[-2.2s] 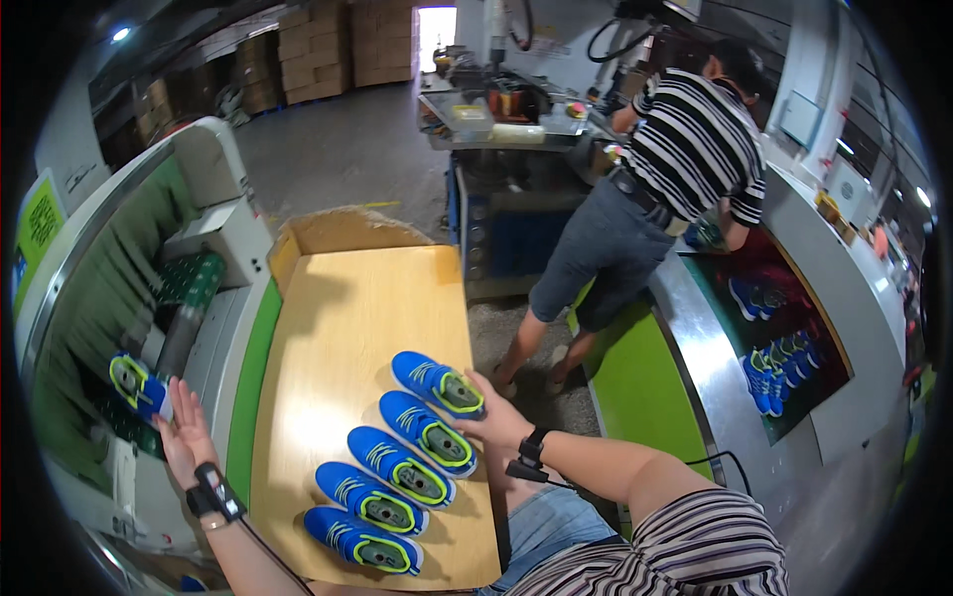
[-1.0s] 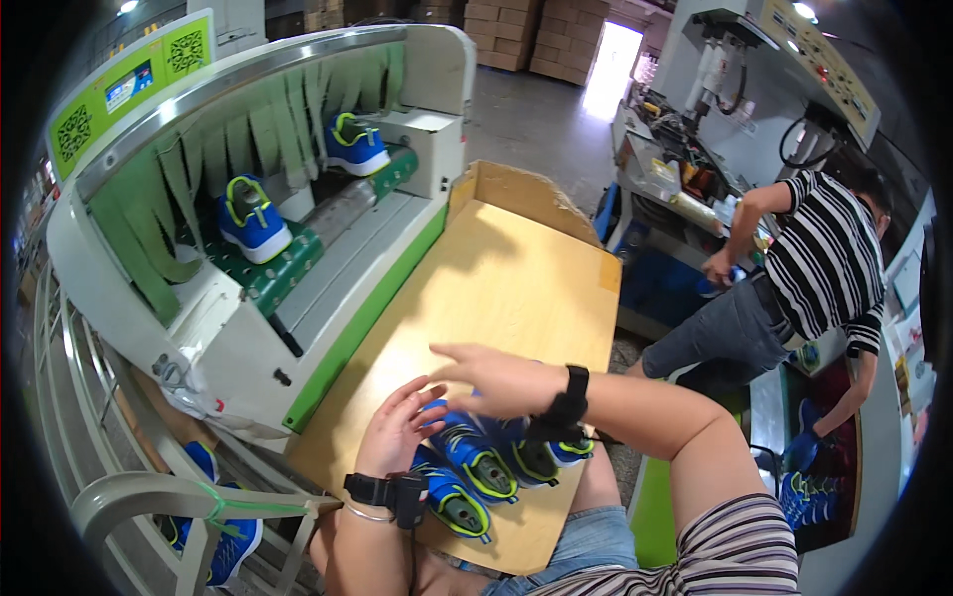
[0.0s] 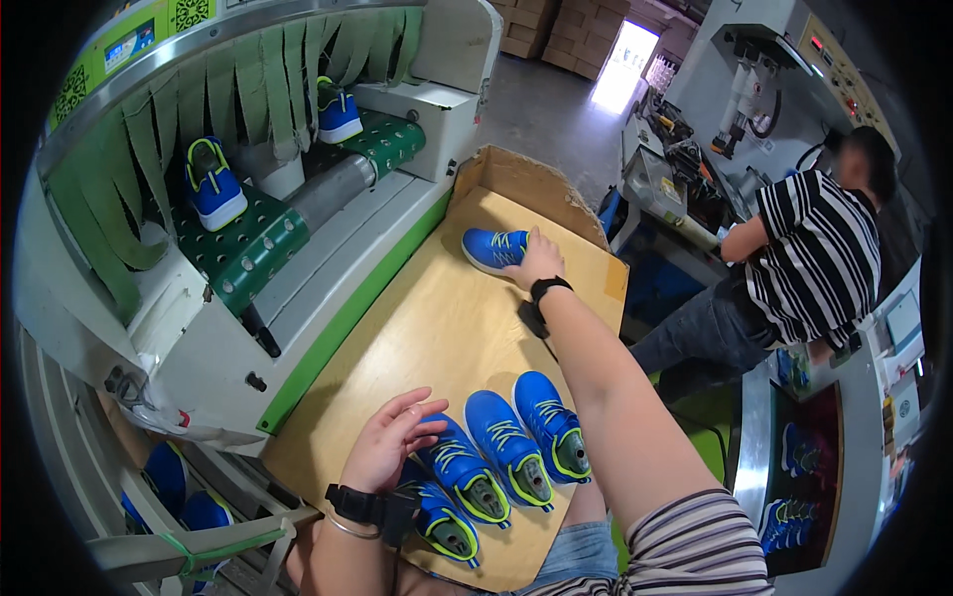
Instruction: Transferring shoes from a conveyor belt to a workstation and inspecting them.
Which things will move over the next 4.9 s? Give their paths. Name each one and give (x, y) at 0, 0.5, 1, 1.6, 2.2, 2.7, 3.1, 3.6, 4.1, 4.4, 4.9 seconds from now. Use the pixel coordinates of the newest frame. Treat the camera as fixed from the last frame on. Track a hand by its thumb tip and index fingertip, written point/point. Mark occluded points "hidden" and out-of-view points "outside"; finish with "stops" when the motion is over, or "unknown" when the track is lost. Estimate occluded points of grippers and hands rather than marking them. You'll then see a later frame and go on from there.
blue sneaker with lime trim: (552, 426) (552, 426) (558, 423) (539, 338) (354, 106) stops
blue sneaker with lime trim: (509, 448) (509, 448) (509, 448) (509, 448) (509, 448) (509, 448) (509, 448) (509, 448) (519, 437) (520, 439) (406, 122)
blue sneaker with lime trim: (496, 249) (549, 326) (377, 271) (231, 200) stops
blue sneaker with lime trim: hidden hidden hidden hidden (524, 271) (524, 271) (404, 323) (379, 321) (301, 244) (266, 205) (233, 197)
left hand: (415, 407)/(427, 391) (417, 394)/(434, 376) (289, 261)/(366, 229) (291, 315)/(343, 295) (373, 403)/(392, 380) (385, 394)/(378, 380) (420, 375)/(420, 353) (324, 314)/(375, 301) unknown
right hand: (506, 269)/(534, 229) (546, 339)/(553, 319) (553, 453)/(568, 401) (569, 348)/(576, 317) (356, 331)/(341, 301) (456, 359)/(465, 336) (399, 345)/(418, 321) (481, 426)/(488, 370) (488, 474)/(502, 428) (517, 470)/(532, 425) (451, 129)/(469, 107)

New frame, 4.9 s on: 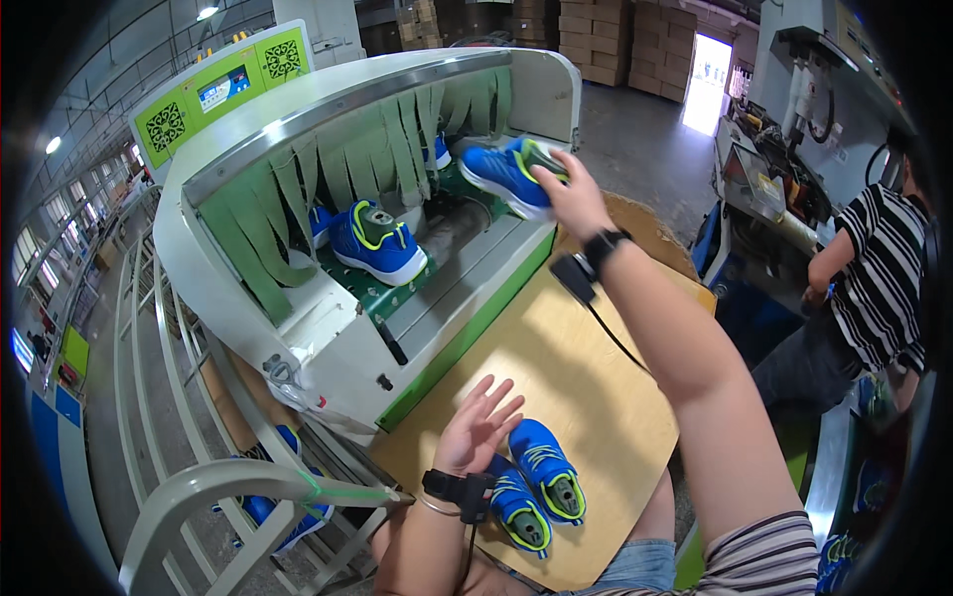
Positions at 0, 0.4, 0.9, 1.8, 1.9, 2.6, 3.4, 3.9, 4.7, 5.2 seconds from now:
blue sneaker with lime trim: (509, 176) (434, 176) (441, 154) (563, 363) (562, 390) (567, 425) stops
blue sneaker with lime trim: (378, 243) (378, 243) (378, 243) (350, 201) (351, 209) (311, 220) (509, 322) (595, 437) (576, 455) (569, 454)
blue sneaker with lime trim: hidden (662, 282) (662, 282) (662, 282) (662, 282) (618, 346) (613, 431) stops
left hand: (482, 397)/(495, 378) (487, 401)/(499, 385) (503, 409)/(513, 394) (404, 205)/(364, 194) (382, 196)/(338, 191) (324, 198)/(279, 202) (519, 357)/(463, 307) (625, 493)/(578, 437) (602, 499)/(555, 453) (599, 500)/(551, 461)
right hand: (547, 180)/(561, 158) (471, 319)/(462, 299) (429, 180)/(453, 151) (592, 380)/(586, 342) (588, 407)/(580, 371) (605, 327)/(609, 333) (630, 454)/(636, 420) (627, 504)/(617, 464) (612, 509)/(599, 485) (603, 508)/(595, 492)

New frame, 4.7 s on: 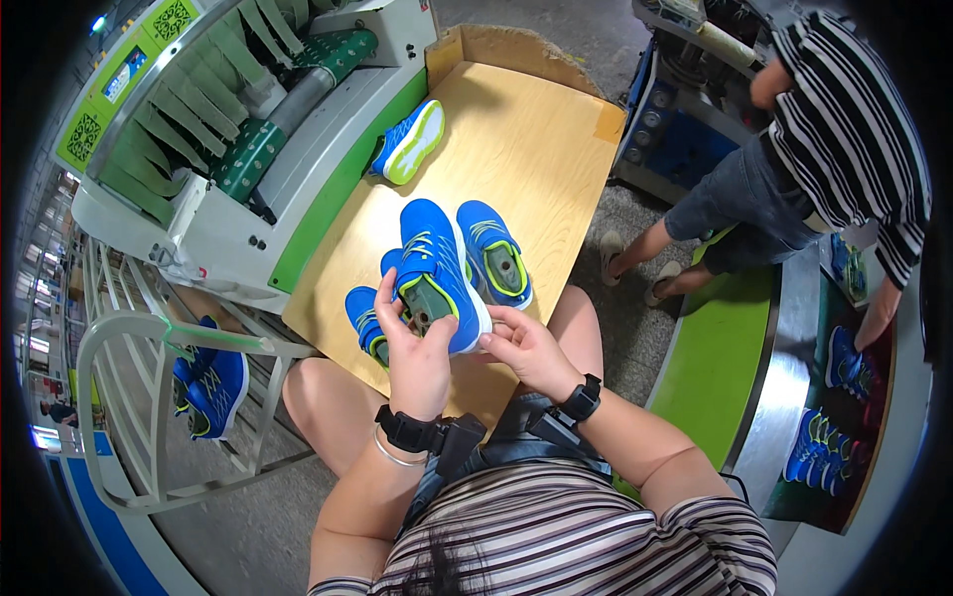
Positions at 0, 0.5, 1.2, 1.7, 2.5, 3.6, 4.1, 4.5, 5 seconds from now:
blue sneaker with lime trim: (438, 277) (438, 279) (436, 279) (435, 277) (435, 278) (435, 276) (433, 276) (314, 187) (215, 140)
blue sneaker with lime trim: (494, 253) (494, 253) (494, 253) (494, 253) (494, 253) (494, 253) (494, 253) (491, 247) (397, 78)
left hand: (449, 320)/(395, 274) (457, 324)/(402, 285) (440, 315)/(390, 283) (446, 319)/(393, 287) (442, 316)/(394, 285) (447, 312)/(395, 282) (446, 312)/(396, 283) (319, 227)/(272, 190) (232, 138)/(206, 156)
right hand: (484, 337)/(472, 311) (481, 337)/(476, 320) (479, 332)/(475, 312) (479, 331)/(476, 316) (481, 324)/(480, 318) (480, 327)/(478, 315) (475, 324)/(479, 319) (500, 288)/(518, 241) (422, 89)/(442, 52)

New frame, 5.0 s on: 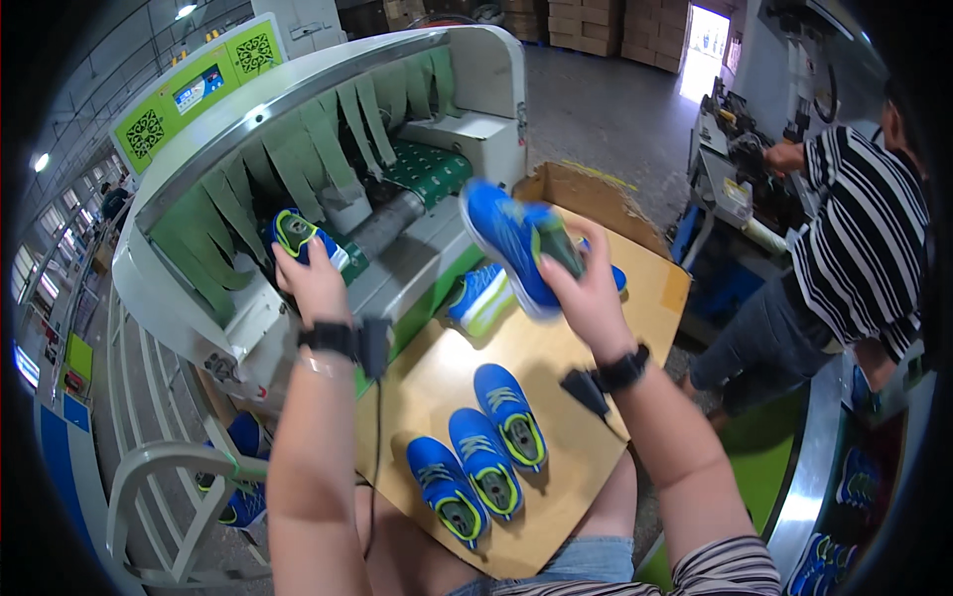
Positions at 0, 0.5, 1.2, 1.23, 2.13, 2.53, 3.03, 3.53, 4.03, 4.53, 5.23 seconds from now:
blue sneaker with lime trim: (509, 416) (509, 416) (509, 416) (509, 416) (509, 416) (507, 408) (457, 175) (406, 154) stops
blue sneaker with lime trim: (521, 246) (399, 157) (399, 157) (399, 157) (399, 157) (399, 157) (399, 157) (399, 157) hidden hidden hidden
blue sneaker with lime trim: (479, 298) (479, 298) (479, 298) (479, 298) (479, 298) (479, 298) (479, 298) (478, 293) (491, 341) (439, 342) (434, 375)
blue sneaker with lime trim: (614, 277) (614, 277) (591, 423) (594, 425) (435, 395) (346, 272) (312, 237) stops
blue sneaker with lime trim: hidden hidden (533, 234) (533, 234) (533, 234) (533, 234) (533, 234) (528, 217) (551, 365) (507, 375) (493, 374)
left hand: (319, 241)/(283, 244) (424, 468)/(414, 439) (452, 491)/(443, 465) (453, 491)/(443, 463) (359, 350)/(439, 336) (331, 278)/(380, 264) (346, 297)/(387, 282) (467, 312)/(437, 310) (500, 371)/(468, 340) (449, 353)/(424, 344) (392, 392)/(458, 381)
right hand: (543, 263)/(565, 222) (518, 228)/(534, 200) (594, 442)/(610, 397) (585, 448)/(611, 398) (541, 424)/(542, 392) (512, 441)/(536, 400) (488, 176)/(505, 146) (509, 231)/(520, 223) (559, 430)/(568, 402) (523, 401)/(542, 383) (510, 403)/(508, 362)

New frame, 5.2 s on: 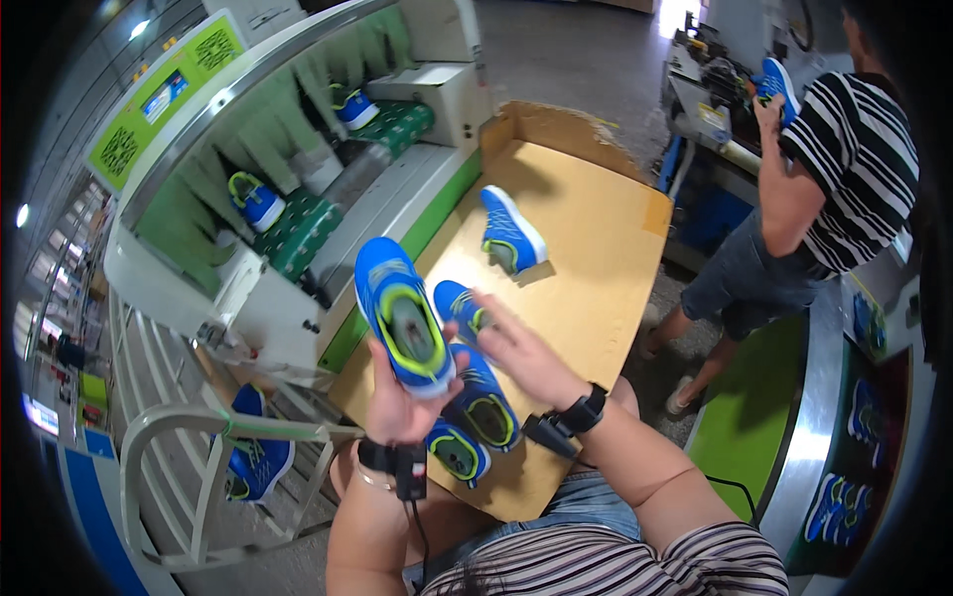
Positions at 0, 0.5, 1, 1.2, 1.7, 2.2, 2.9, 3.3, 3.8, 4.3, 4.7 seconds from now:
blue sneaker with lime trim: (484, 399) (484, 399) (477, 386) (475, 333) (361, 113) (350, 111) stops
blue sneaker with lime trim: (402, 316) (296, 236) (288, 220) (279, 214) (279, 214) (279, 214) (278, 213) (380, 264) (359, 354) (374, 411) (384, 413)
blue sneaker with lime trim: (462, 310) (477, 322) (474, 320) (474, 320) (474, 320) (465, 351) (462, 378) stops
blue sneaker with lime trim: (511, 231) (511, 231) (511, 231) (511, 231) (511, 231) (511, 231) (466, 261) (494, 342) stops
left hand: (366, 339)/(429, 320) (270, 254)/(319, 230) (289, 247)/(317, 228) (308, 281)/(330, 260) (399, 377)/(421, 362) (330, 254)/(315, 232) (278, 198)/(249, 182) (388, 293)/(338, 258) (369, 391)/(325, 360) (378, 428)/(343, 403) (399, 433)/(367, 405)
right hand: (479, 335)/(477, 297) (499, 361)/(506, 314) (491, 427)/(500, 368) (509, 348)/(517, 304) (394, 144)/(396, 97) (488, 386)/(476, 344) (477, 299)/(474, 246) (526, 366)/(513, 332) (531, 362)/(523, 329) (532, 376)/(534, 331) (521, 368)/(526, 329)

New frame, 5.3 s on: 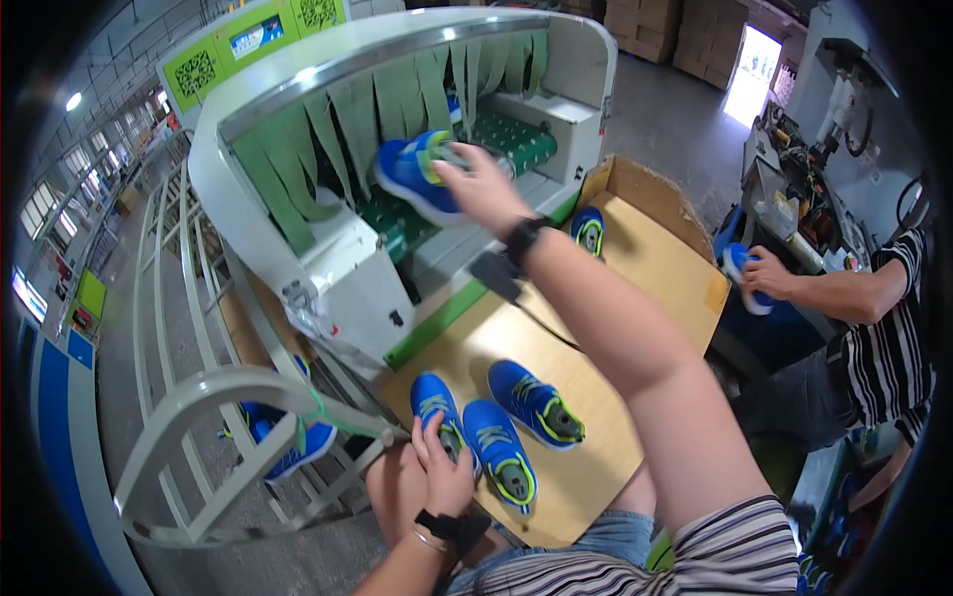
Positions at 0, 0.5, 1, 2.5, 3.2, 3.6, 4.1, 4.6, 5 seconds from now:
blue sneaker with lime trim: (441, 417) (439, 414) (454, 426) (663, 424) (657, 429) (657, 434) (654, 425) (657, 432) (654, 424)
blue sneaker with lime trim: (424, 176) (366, 171) (366, 171) hidden hidden hidden hidden hidden hidden
left hand: (464, 451)/(440, 418) (462, 448)/(438, 414) (454, 460)/(424, 415) (614, 479)/(607, 442) (600, 477)/(599, 444) (597, 482)/(591, 442) (594, 470)/(594, 437) (596, 474)/(591, 439) (602, 476)/(598, 445)
right hand: (437, 166)/(450, 150) (491, 357)/(478, 326) (579, 464)/(572, 439) (690, 445)/(658, 405) (675, 455)/(647, 417) (678, 462)/(645, 423) (654, 455)/(648, 420) (651, 467)/(647, 428) (657, 447)/(640, 415)

